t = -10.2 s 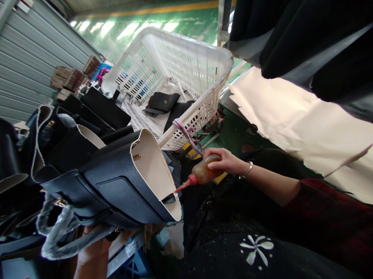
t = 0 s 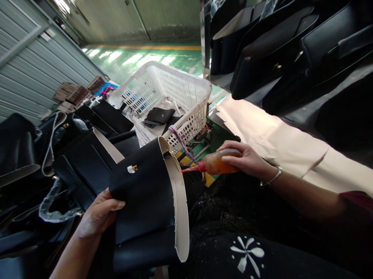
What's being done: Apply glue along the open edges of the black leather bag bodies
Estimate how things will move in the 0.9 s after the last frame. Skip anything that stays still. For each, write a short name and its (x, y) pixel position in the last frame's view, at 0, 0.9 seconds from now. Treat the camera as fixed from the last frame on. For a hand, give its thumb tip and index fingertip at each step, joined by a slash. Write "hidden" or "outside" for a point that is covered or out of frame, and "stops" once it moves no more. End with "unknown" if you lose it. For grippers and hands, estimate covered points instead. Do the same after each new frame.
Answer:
glue squeeze bottle with red nozzle: (219, 163) (227, 188)
right hand: (219, 161)/(219, 156) (229, 184)/(227, 178)

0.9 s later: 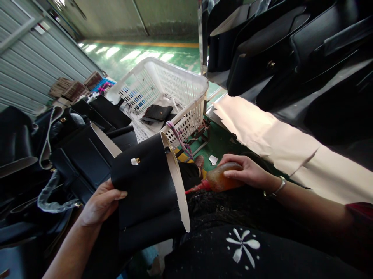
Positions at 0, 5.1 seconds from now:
glue squeeze bottle with red nozzle: (220, 179) (200, 186)
black leather bag body with gold clasp: (149, 194) (123, 192)
left hand: (128, 192)/(129, 177) (116, 238)/(116, 233)
right hand: (222, 175)/(221, 171) (200, 184)/(202, 180)

